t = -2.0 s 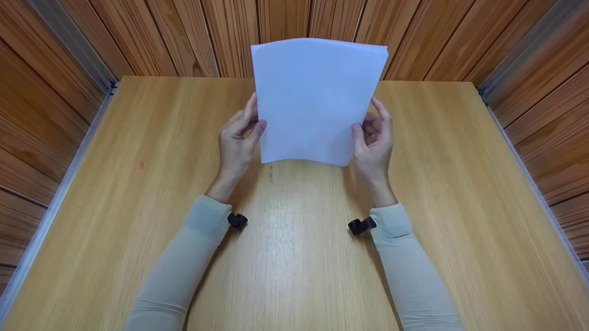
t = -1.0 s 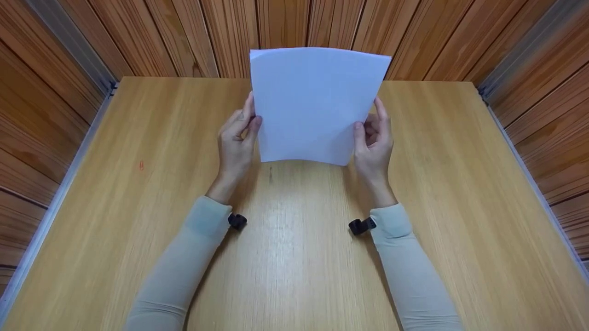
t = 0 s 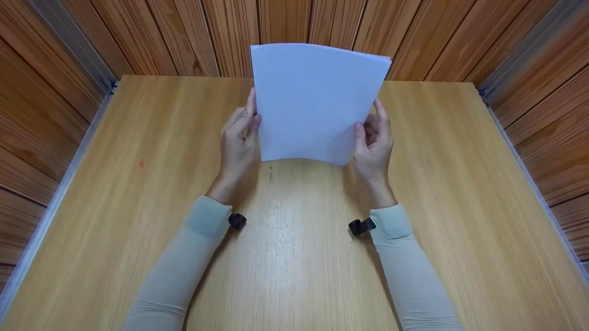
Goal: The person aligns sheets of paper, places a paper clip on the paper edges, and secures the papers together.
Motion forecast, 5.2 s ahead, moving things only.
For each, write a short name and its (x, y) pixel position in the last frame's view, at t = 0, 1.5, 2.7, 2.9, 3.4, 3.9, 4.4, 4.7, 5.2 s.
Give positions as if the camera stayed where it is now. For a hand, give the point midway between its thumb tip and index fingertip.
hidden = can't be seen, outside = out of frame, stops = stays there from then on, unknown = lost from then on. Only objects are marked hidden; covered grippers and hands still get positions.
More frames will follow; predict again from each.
right hand: (371, 113) (383, 93) (386, 61) (382, 57) (365, 55) (345, 57) (327, 61) (316, 62) (301, 65)

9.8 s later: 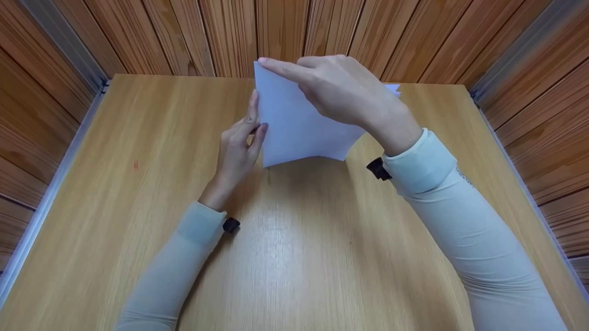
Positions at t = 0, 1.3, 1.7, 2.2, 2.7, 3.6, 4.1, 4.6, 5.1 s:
right hand: (285, 73) (294, 72) (299, 70) (308, 70) (316, 70) (329, 68) (336, 68) (343, 67) (349, 66)

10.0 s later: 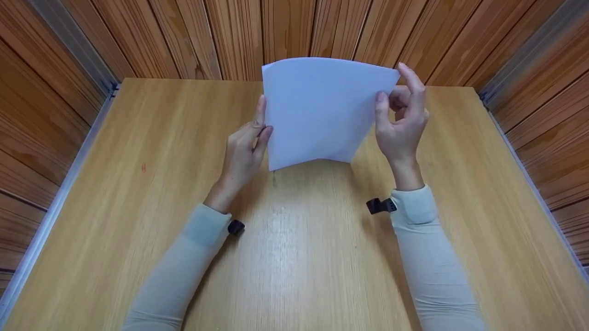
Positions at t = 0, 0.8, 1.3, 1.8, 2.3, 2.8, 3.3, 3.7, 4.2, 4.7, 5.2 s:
right hand: (395, 82) (398, 85) (396, 89) (395, 93) (391, 95) (389, 98) (386, 104) (384, 109) (382, 113) (379, 117) (377, 117)

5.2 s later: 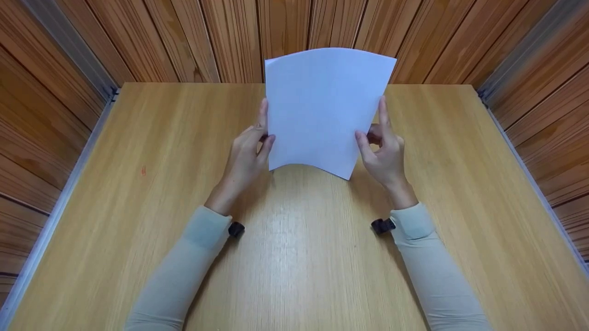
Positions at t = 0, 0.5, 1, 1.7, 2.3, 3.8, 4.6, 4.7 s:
left hand: (273, 120) (273, 120) (275, 122) (278, 131) (279, 133) (276, 130) (265, 114) (264, 114)

